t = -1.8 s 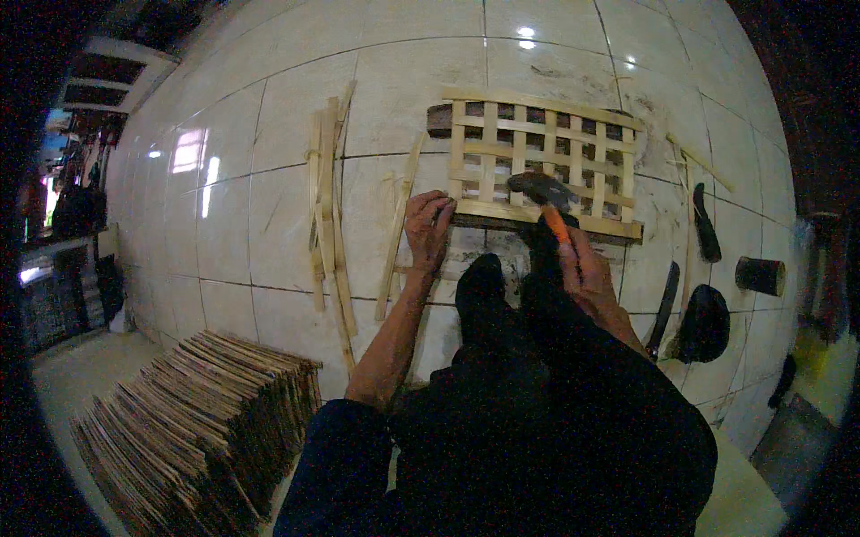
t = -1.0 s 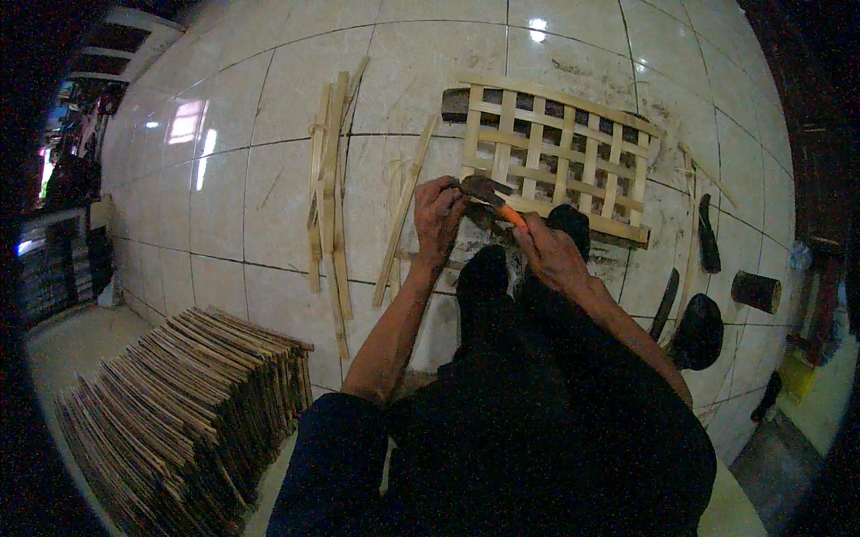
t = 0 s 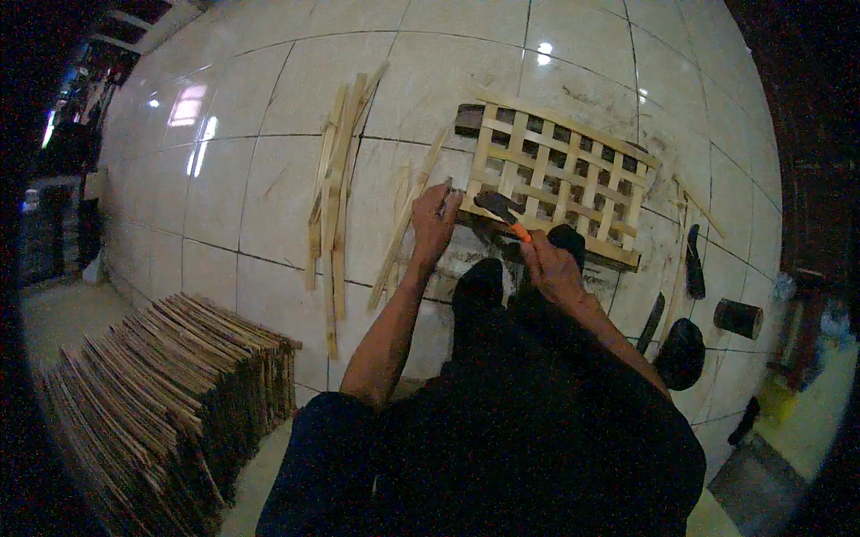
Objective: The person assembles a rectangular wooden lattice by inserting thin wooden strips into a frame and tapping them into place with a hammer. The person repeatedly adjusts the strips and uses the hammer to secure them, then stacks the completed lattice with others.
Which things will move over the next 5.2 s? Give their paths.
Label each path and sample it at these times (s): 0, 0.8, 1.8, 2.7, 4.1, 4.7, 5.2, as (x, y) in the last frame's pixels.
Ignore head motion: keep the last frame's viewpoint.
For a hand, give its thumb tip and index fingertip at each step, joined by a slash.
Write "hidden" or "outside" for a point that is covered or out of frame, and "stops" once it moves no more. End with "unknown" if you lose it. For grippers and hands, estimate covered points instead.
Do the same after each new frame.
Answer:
claw hammer with orange handle: (519, 231) (515, 208) (446, 161) (441, 161) (530, 213) (504, 219) (606, 271)
right hand: (525, 250)/(532, 242) (518, 226)/(526, 223) (478, 172)/(474, 162) (475, 172)/(474, 164) (525, 231)/(532, 227) (512, 238)/(521, 224) (593, 275)/(601, 271)

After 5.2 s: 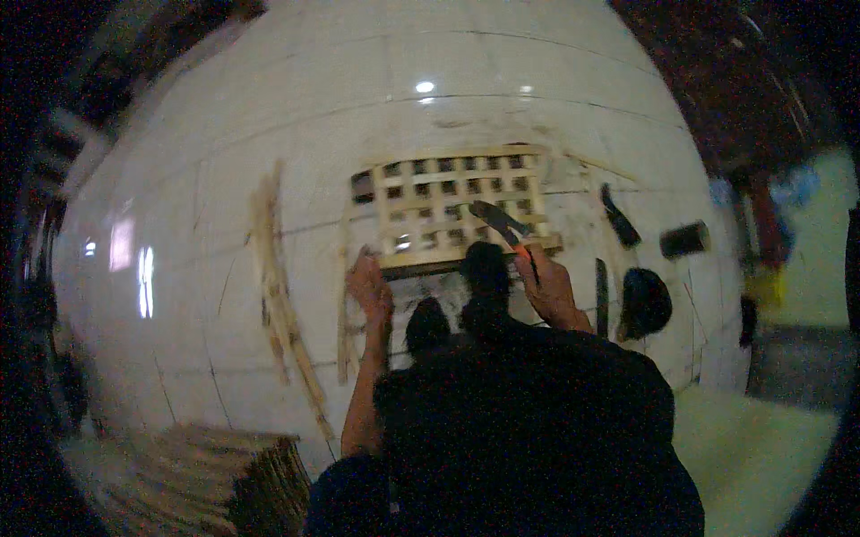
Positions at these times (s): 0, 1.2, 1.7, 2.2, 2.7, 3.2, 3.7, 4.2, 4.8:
claw hammer with orange handle: (521, 251) (579, 327) (579, 327) (579, 327) (579, 327) (573, 329) (554, 278) (535, 262) (549, 266)
left hand: (372, 262)/(360, 250) (441, 269)/(446, 245) (438, 267)/(437, 245) (503, 271)/(510, 248) (526, 288)/(533, 277) (496, 247)/(495, 239) (496, 249)/(495, 241) (493, 251)/(494, 240) (480, 239)/(470, 210)
right hand: (515, 262)/(522, 257) (647, 306)/(652, 310) (652, 308)/(657, 315) (650, 295)/(651, 297) (546, 294)/(546, 286) (570, 338)/(577, 329) (556, 288)/(552, 284) (533, 275)/(536, 275) (539, 274)/(540, 274)

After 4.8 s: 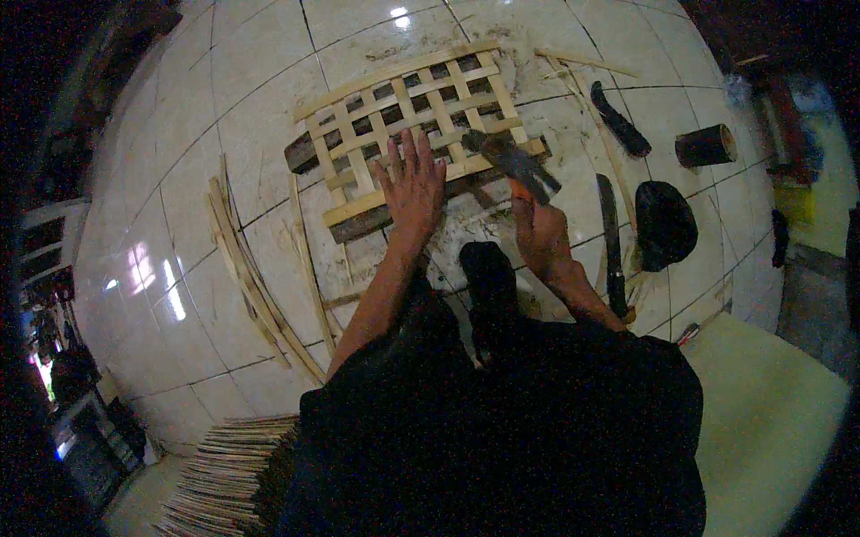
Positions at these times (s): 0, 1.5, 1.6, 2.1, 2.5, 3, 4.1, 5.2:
claw hammer with orange handle: (520, 189) (569, 240) (569, 240) (569, 240) (569, 240) (569, 240) (563, 232) (452, 208)
left hand: (442, 166)/(422, 135) (436, 241)/(426, 212) (440, 250)/(437, 225) (461, 257)/(465, 243) (466, 255)/(472, 242) (497, 220)/(494, 213) (404, 194)/(400, 188) (380, 182)/(356, 157)
right hand: (510, 199)/(515, 198) (649, 240)/(654, 233) (646, 224)/(653, 222) (666, 221)/(674, 216) (677, 226)/(685, 220) (524, 222)/(533, 206) (568, 248)/(571, 242) (459, 219)/(464, 209)

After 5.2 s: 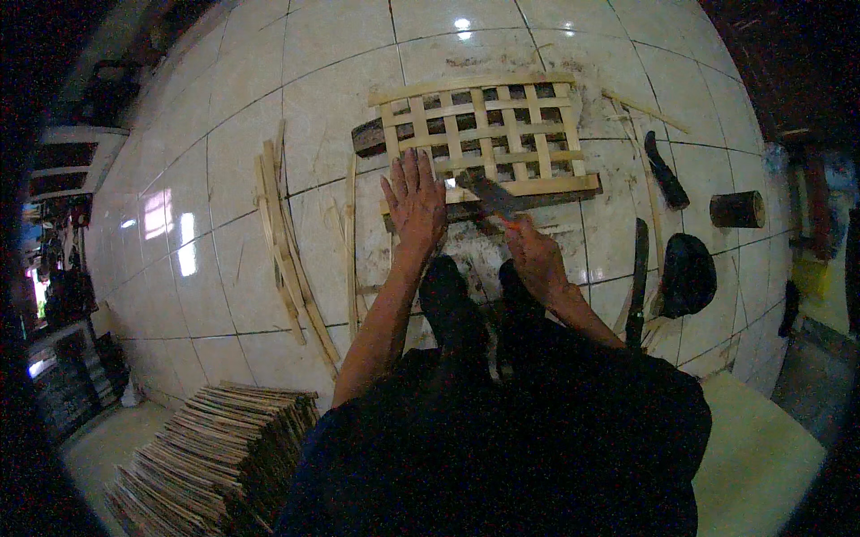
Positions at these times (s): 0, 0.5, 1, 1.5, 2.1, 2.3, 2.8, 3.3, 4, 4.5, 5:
claw hammer with orange handle: (508, 220) (494, 207) (507, 214) (596, 275) (596, 275) (596, 275) (596, 275) (596, 275) (596, 275) (601, 282) (619, 249)
woven wooden lattice: (484, 140) (484, 140) (484, 140) (484, 140) (484, 140) (484, 140) (483, 139) (492, 100) (462, 166) (464, 176) (465, 164)
long dark machete: (640, 279) (640, 279) (640, 279) (641, 283) (602, 274) (579, 258) (577, 254) (611, 245) (645, 268) stops
left hand: (439, 183)/(421, 155) (436, 185)/(418, 156) (426, 181)/(409, 156) (483, 200)/(483, 176) (502, 197)/(503, 172) (502, 198)/(500, 174) (501, 199)/(500, 175) (460, 129)/(467, 103) (439, 98)/(437, 93) (440, 117)/(441, 105) (450, 109)/(453, 91)
right hand: (510, 231)/(515, 223) (505, 226)/(510, 221) (520, 245)/(511, 215) (614, 300)/(632, 292) (607, 327)/(620, 323) (590, 319)/(604, 315) (576, 303)/(589, 303) (593, 303)/(603, 292) (608, 315)/(623, 303) (603, 313)/(608, 311) (600, 278)/(601, 273)

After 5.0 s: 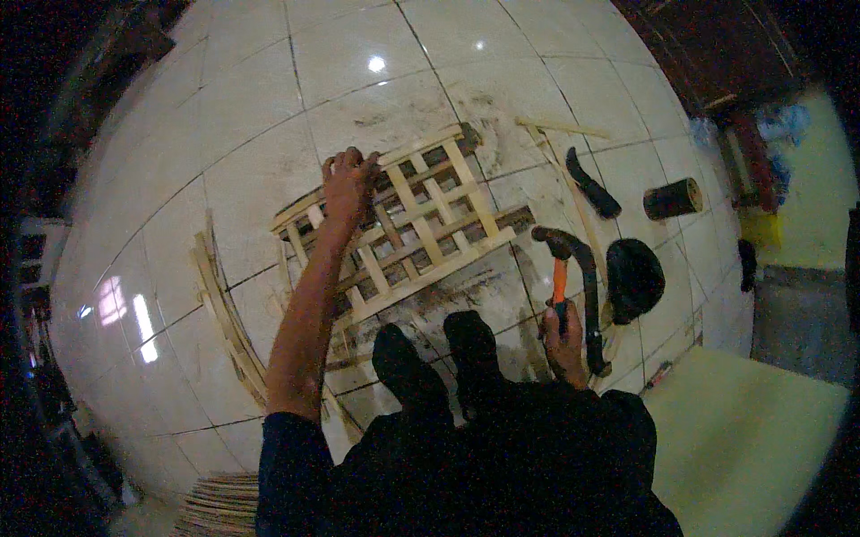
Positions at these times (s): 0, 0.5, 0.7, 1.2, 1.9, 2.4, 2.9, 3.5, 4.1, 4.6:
claw hammer with orange handle: (559, 279) (497, 138) (471, 153) (497, 125) (441, 162) (407, 161) (399, 168) (398, 182) (355, 195) (368, 183)
left hand: (369, 171)/(370, 152) (397, 195)/(369, 166) unknown
right hand: (547, 308)/(546, 302) (495, 161)/(490, 165) (483, 171)/(480, 179) (492, 151)/(488, 163) (446, 186)/(449, 188) (414, 180)/(417, 191) (409, 193)/(415, 185) (401, 205)/(403, 203) (358, 210)/(365, 208) (368, 209)/(381, 205)

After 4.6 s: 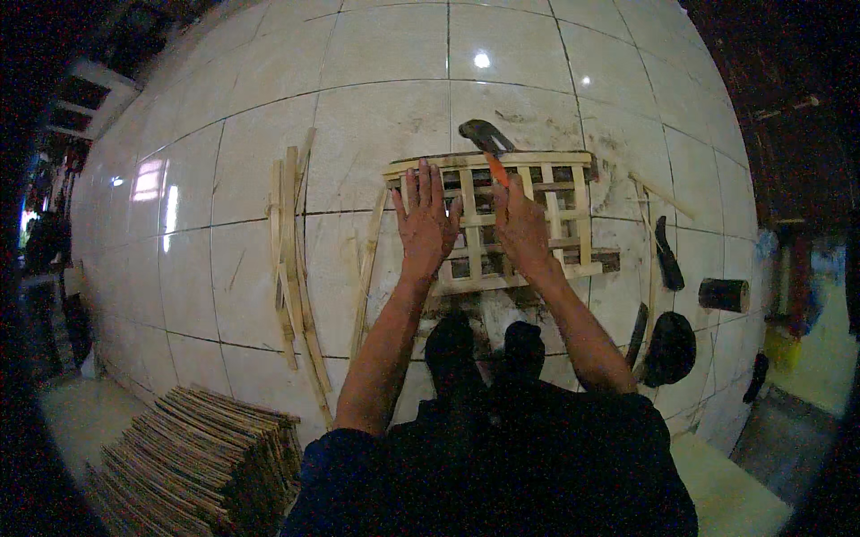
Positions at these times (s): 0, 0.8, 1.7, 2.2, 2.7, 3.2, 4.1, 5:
claw hammer with orange handle: (497, 170) (468, 172) (465, 191) (597, 329) hidden hidden hidden hidden
woven wooden lattice: (494, 222) (497, 220) (497, 218) (485, 197) (510, 229) (516, 245) (471, 219) (426, 222)
left hand: (458, 201)/(434, 167) (412, 195)/(422, 215) (405, 191)/(420, 203) (366, 183)/(381, 198) (389, 160)/(406, 177) (401, 169)/(421, 182) (338, 184)/(352, 190) (286, 177)/(308, 195)
right hand: (493, 195)/(503, 197) (467, 194)/(470, 196) (473, 216)/(484, 216) (600, 364)/(605, 358) (581, 252)/(585, 231) (508, 240)/(512, 226) (606, 225)/(610, 208) (501, 219)/(509, 206)

